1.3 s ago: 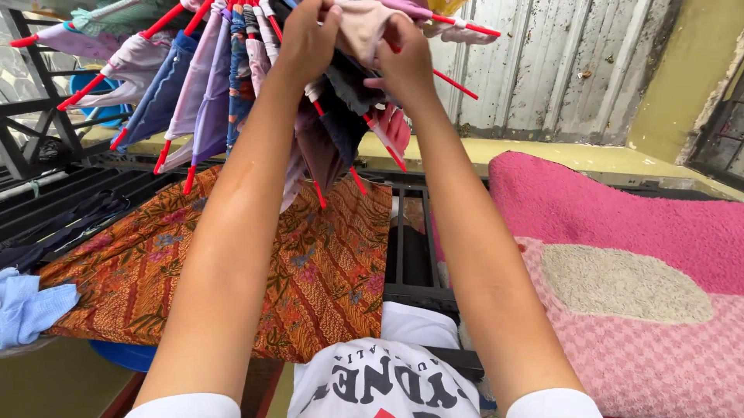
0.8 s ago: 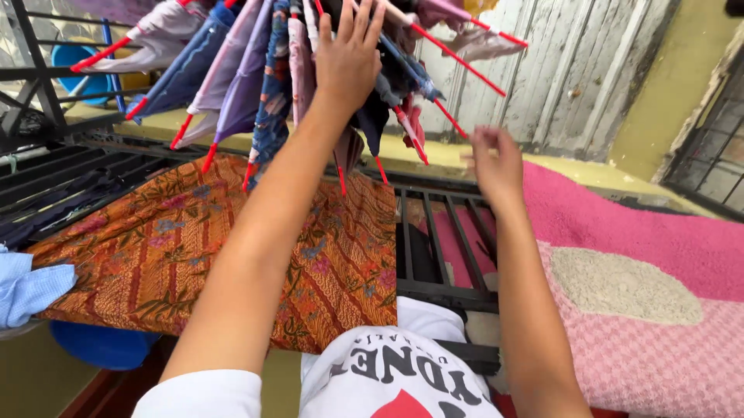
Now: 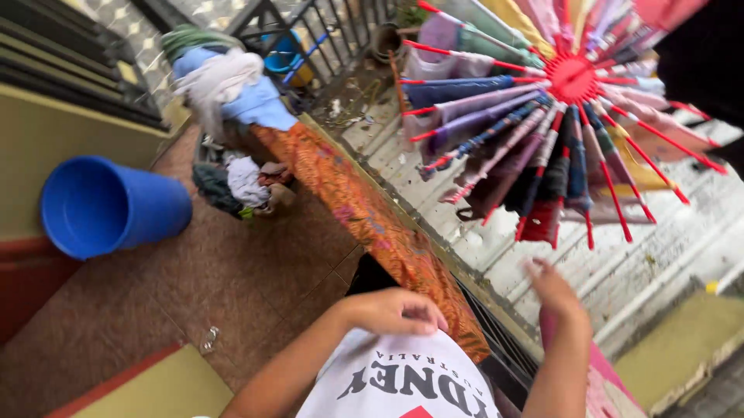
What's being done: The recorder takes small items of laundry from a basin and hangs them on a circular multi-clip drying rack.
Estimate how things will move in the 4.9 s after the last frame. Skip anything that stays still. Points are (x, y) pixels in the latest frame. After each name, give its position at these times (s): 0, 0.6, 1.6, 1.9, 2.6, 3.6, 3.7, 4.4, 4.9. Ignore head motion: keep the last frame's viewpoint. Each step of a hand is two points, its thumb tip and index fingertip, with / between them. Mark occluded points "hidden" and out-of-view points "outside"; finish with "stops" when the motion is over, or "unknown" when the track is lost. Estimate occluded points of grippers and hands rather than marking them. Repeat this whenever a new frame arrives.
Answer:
white underwear: (219, 81) (154, 49) (421, 17) (598, 148) outside (743, 321) (711, 325) (619, 297) (714, 339)
left hand: (430, 333)/(430, 332) (162, 80)/(154, 74) outside (479, 18)/(475, 4) (606, 146)/(615, 122) (667, 276)/(666, 249) (622, 275)/(625, 237) (556, 241)/(570, 218) (622, 291)/(616, 278)
right hand: (543, 257)/(531, 242) (333, 158)/(344, 150) (459, 138)/(619, 147) (699, 222)/outside outside outside outside (598, 336)/(610, 338) (725, 370)/(706, 365)

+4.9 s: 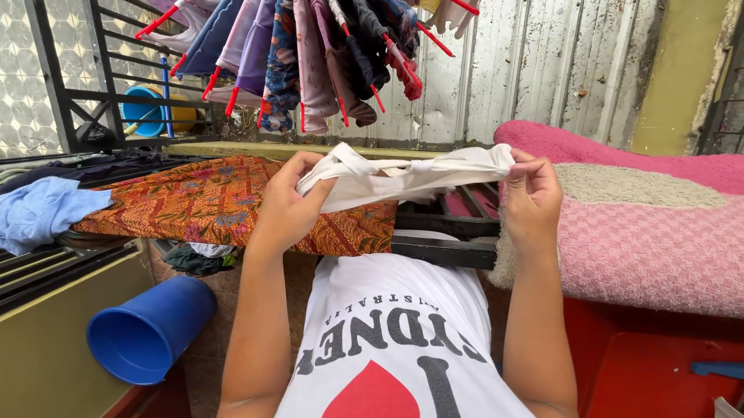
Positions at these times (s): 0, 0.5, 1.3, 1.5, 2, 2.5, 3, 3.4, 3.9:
white underwear: (407, 174) (377, 156) (442, 164) (468, 129) (507, 64) outside outside outside outside
left hand: (335, 184)/(331, 173) (316, 142)/(318, 147) (398, 173)/(397, 195) (457, 150)/(471, 149) (488, 66)/(492, 69) outside outside outside/(472, 4) unknown
right hand: (516, 166)/(514, 168) (414, 219)/(417, 207) (487, 143)/(474, 153) (486, 120)/(495, 112) (540, 71)/(566, 65) outside outside outside outside

